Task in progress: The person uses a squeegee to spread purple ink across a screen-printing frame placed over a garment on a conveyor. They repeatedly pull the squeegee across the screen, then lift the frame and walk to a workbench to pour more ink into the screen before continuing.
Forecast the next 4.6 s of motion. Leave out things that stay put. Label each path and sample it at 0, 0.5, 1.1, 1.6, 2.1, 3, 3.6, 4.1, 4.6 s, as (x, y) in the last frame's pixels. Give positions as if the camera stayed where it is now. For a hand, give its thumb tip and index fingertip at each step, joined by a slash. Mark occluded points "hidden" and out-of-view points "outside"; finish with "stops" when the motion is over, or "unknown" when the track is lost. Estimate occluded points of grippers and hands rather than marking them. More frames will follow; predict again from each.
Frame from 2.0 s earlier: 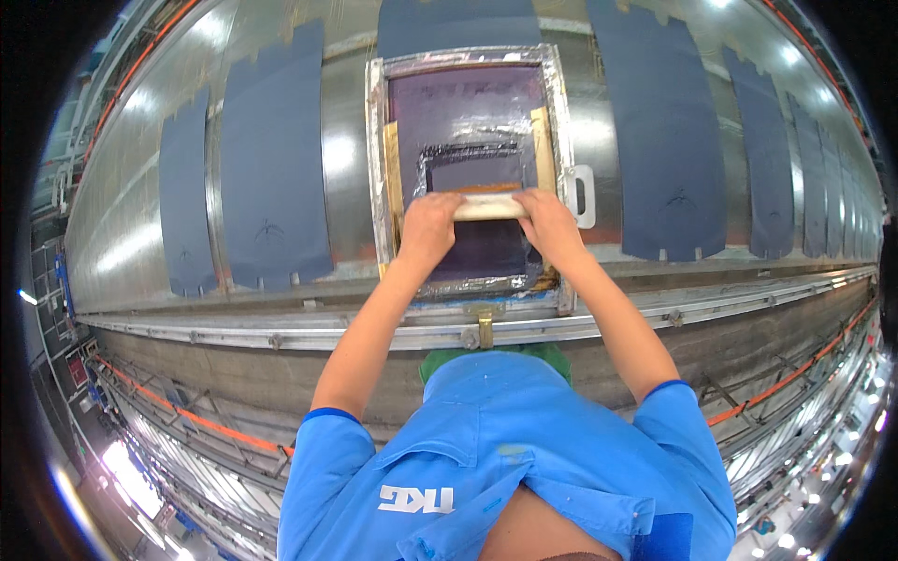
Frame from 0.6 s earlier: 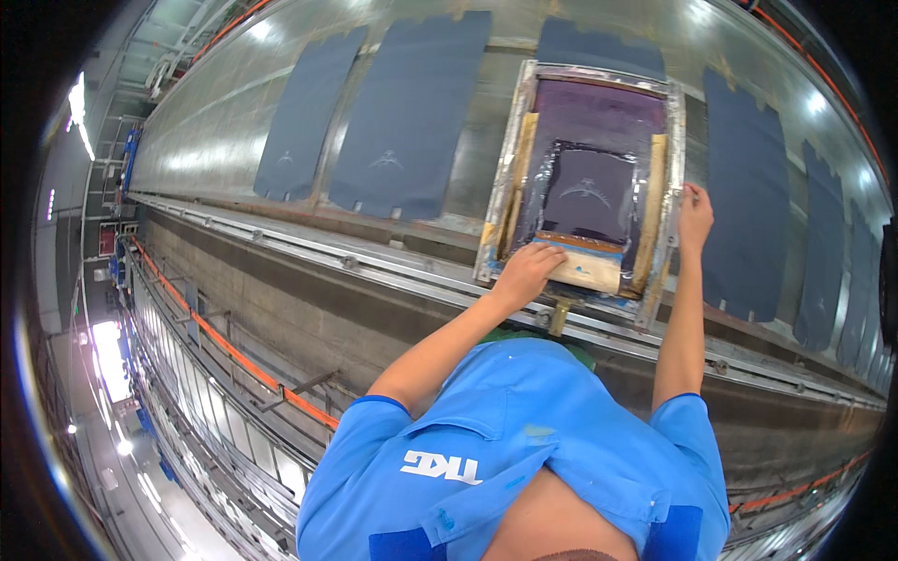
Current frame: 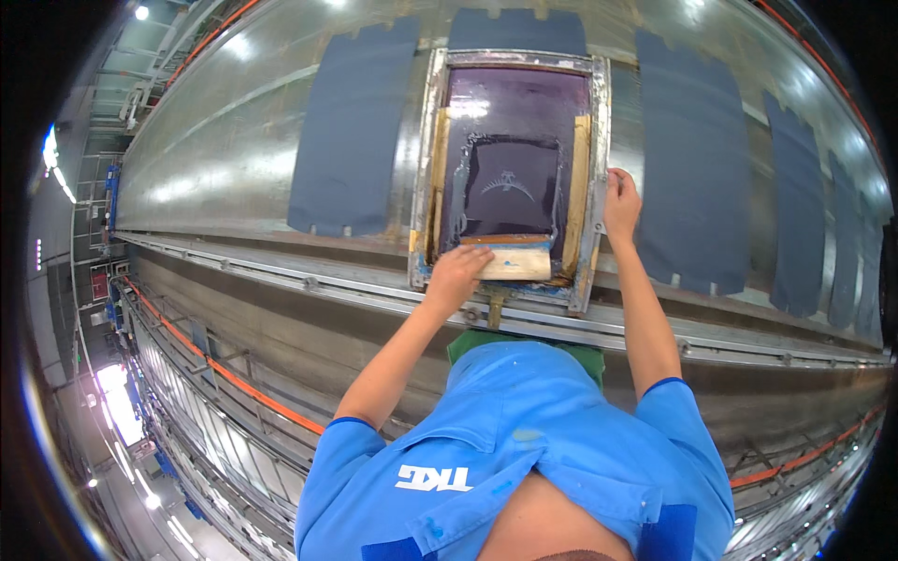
metal screen-printing frame with purple mesh: (511, 171) (517, 175) (514, 170) (514, 170) (518, 171) (345, 170) (345, 169) stops
wooden-handled squeegee: (507, 261) (508, 251) (514, 224) (527, 170) (514, 242) (341, 245) (328, 234) (334, 184) (337, 155)
left hand: (475, 278)/(492, 255) (476, 258)/(495, 242) (479, 225)/(498, 210) (491, 169)/(506, 163) (483, 250)/(500, 234) (312, 261)/(321, 242) (305, 243)/(315, 229) (313, 190)/(323, 176) (313, 162)/(324, 152)
right hand: (613, 174)/(613, 173) (615, 182)/(622, 176) (552, 246)/(550, 222) (562, 191)/(560, 171) (618, 180)/(626, 172) (408, 161)/(411, 159) (404, 163)/(413, 158) (356, 194)/(352, 176) (360, 161)/(357, 146)

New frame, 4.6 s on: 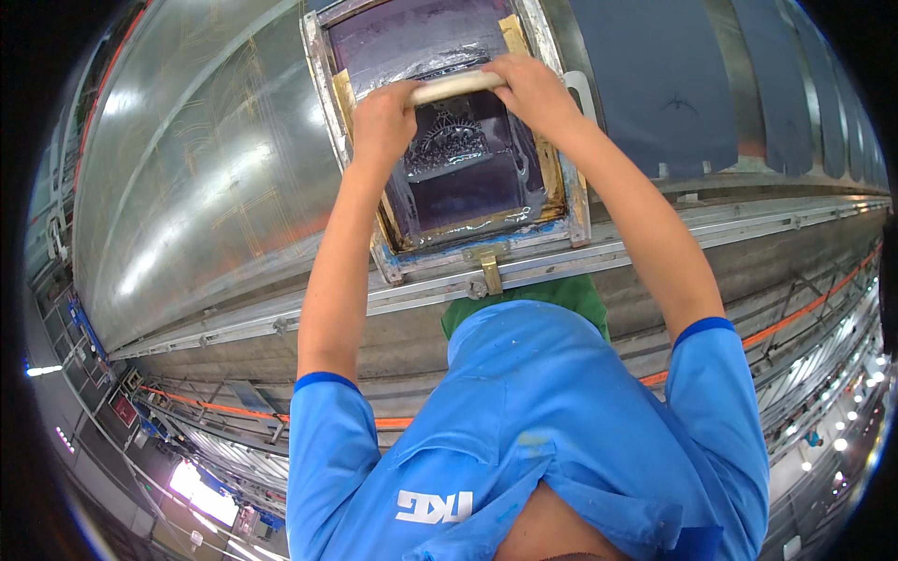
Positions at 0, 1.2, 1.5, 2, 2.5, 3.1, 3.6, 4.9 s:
wooden-handled squeegee: (452, 87) (471, 200) (463, 207) (424, 226) (425, 227) (404, 237) (417, 223) (457, 193)
left hand: (406, 108)/(422, 89) (427, 215)/(446, 190) (418, 232)/(432, 201) (404, 235)/(404, 211) (415, 227)/(408, 203) (394, 237)/(391, 214) (405, 227)/(407, 203) (430, 217)/(436, 184)
right hand: (501, 88)/(487, 68) (522, 212)/(511, 187) (659, 187)/(667, 171) (710, 203)/(714, 211) (710, 208)/(714, 211) (713, 206)/(715, 212) (710, 207)/(713, 213) (554, 74)/(553, 59)

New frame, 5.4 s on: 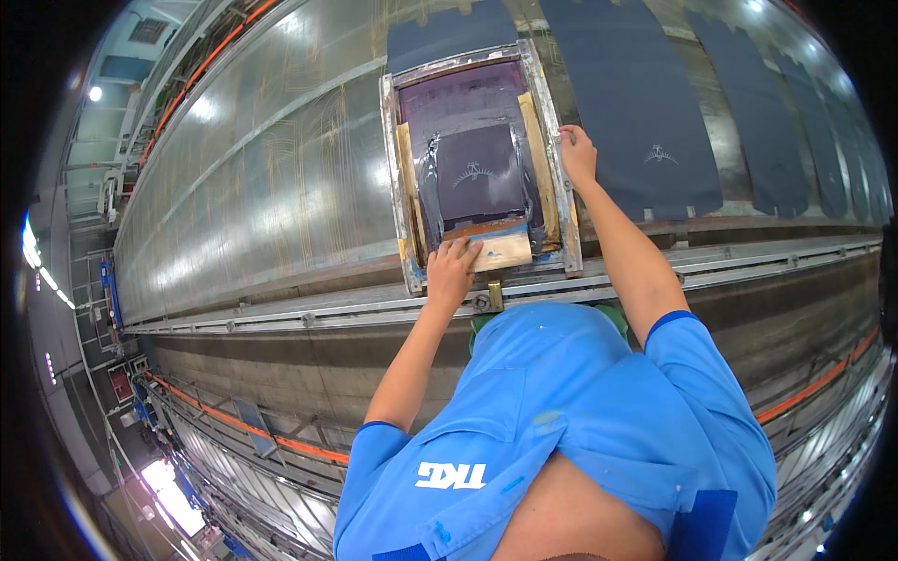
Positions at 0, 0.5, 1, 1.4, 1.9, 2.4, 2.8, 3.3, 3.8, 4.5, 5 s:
metal screen-printing frame with purple mesh: (471, 158) (474, 151) (473, 155) (472, 158) (466, 156) (692, 140) (847, 287) (868, 332) (873, 356) hidden hidden
wooden-handled squeegee: (488, 247) (485, 221) (468, 140) (488, 256) (391, 231) (573, 139) (807, 211) (853, 265) (871, 298) hidden hidden
left hand: (467, 270)/(478, 243) (467, 236)/(477, 217) (446, 157)/(455, 139) (462, 277)/(479, 254) (380, 244)/(386, 233) (588, 133)/(566, 135) (813, 204)/(797, 199) (857, 258)/(849, 255) (876, 294)/(871, 289) unknown
right hand: (562, 131)/(560, 128) (566, 130)/(566, 126) (563, 134)/(563, 128) (565, 132)/(565, 126) (555, 132)/(554, 128) (776, 194)/(767, 179) (837, 352)/(834, 343) (848, 387)/(845, 379) (852, 399)/(850, 393) unknown

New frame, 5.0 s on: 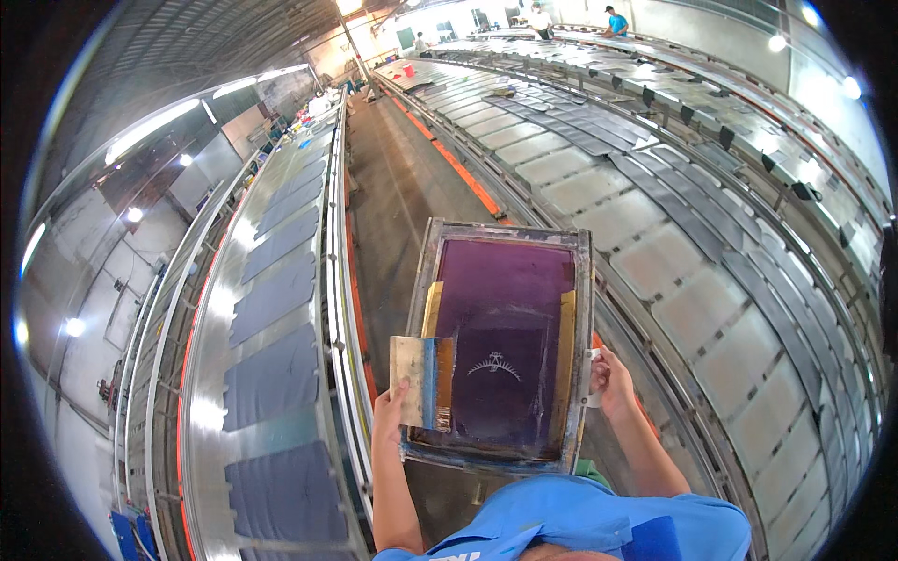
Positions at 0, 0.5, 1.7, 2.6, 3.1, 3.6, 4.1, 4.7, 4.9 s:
metal screen-printing frame with purple mesh: (500, 345) (429, 251) (387, 152) (381, 122) (376, 116) (372, 110) (372, 99) (363, 98) (365, 95)
wooden-handled squeegee: (420, 381) (378, 299) (359, 175) (360, 134) (358, 129) (356, 122) (357, 108) stops
left hand: (403, 380)/(409, 387) (365, 294)/(373, 303) (351, 172)/(355, 180) (354, 131)/(356, 138) (354, 127)/(356, 133) (351, 120)/(353, 125) (353, 106)/(354, 111) stops
right hand: (605, 344)/(598, 357) (505, 227)/(507, 237) (429, 140)/(427, 145) (414, 120)/(411, 123) (404, 108)/(404, 111) (396, 102)/(394, 105) (394, 93)/(392, 96) (383, 89)/(382, 92) (384, 87)/(383, 90)

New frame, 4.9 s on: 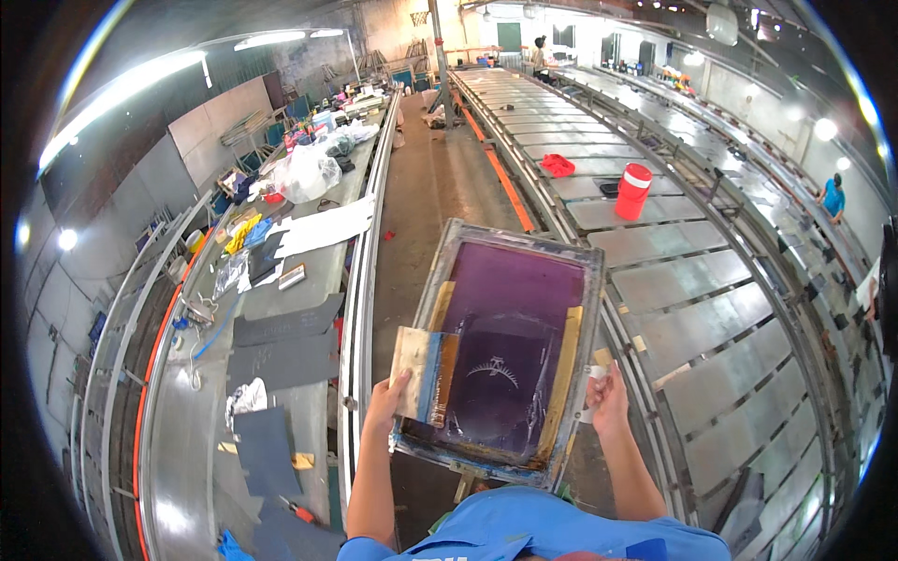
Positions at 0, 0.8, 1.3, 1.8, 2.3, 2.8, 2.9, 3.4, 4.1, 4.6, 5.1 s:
metal screen-printing frame with purple mesh: (501, 351) (477, 211) (459, 164) (439, 146) (413, 137) (402, 130) (399, 129) (392, 135) (405, 137) (423, 124) (418, 116)
wooden-handled squeegee: (422, 376) (435, 225) (428, 169) (415, 147) (393, 138) (383, 131) (380, 130) (374, 139) (387, 139) (404, 129) (401, 120)
left hand: (405, 374)/(411, 381) (426, 219)/(425, 231) (423, 163)/(420, 177) (411, 143)/(409, 156) (391, 134)/(388, 146) (381, 129)/(378, 140) (377, 127)/(375, 138) (371, 136)/(371, 147) (384, 135)/(383, 147) (398, 127)/(399, 136) (396, 117)/(397, 125)
right hand: (615, 364)/(606, 388) (554, 210)/(554, 221) (519, 164)/(518, 172) (488, 142)/(493, 144) (456, 129)/(459, 132) (444, 121)/(445, 124) (440, 119)/(442, 121) (431, 122)/(432, 124) (444, 126)/(446, 128) (458, 121)/(456, 123) (450, 114)/(448, 116)

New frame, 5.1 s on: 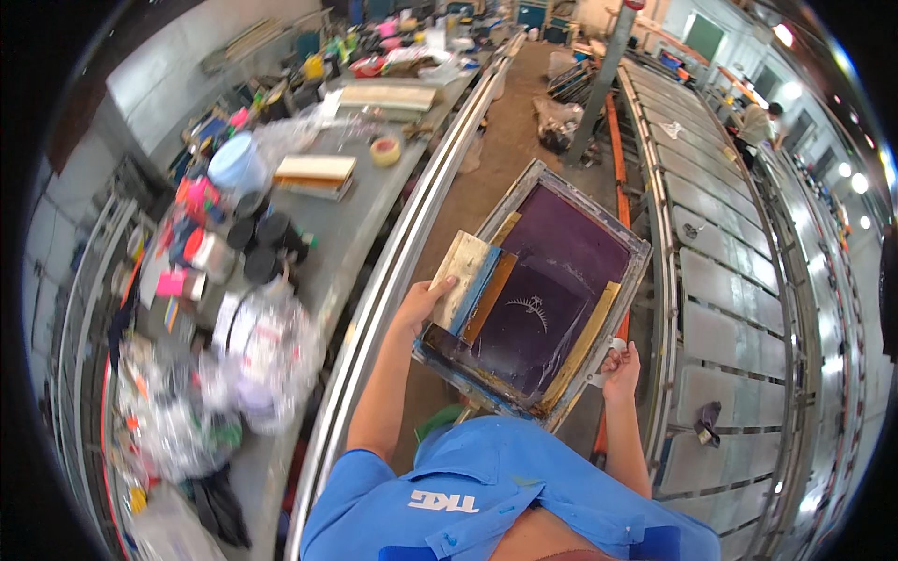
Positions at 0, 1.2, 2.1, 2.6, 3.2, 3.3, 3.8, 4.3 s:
metal screen-printing frame with purple mesh: (537, 295) (524, 82) (549, 51) (563, 48) (549, 39) (545, 37) (528, 33) (526, 28)
wooden-handled squeegee: (470, 285) (473, 77) (518, 42) (538, 40) (519, 30) (510, 30) (495, 28) (508, 26)
left hand: (453, 276)/(452, 289) (469, 71)/(465, 81) (514, 38)/(513, 44) (533, 34)/(533, 41) (516, 26)/(514, 31) (508, 25)/(504, 31) (498, 25)/(489, 28) (505, 24)/(505, 29)
right hand: (634, 339)/(625, 350) (582, 107)/(578, 114) (588, 73)/(584, 76) (596, 66)/(593, 69) (571, 49)/(569, 50) (568, 40)/(566, 42) (548, 31)/(546, 34) (550, 31)/(548, 33)

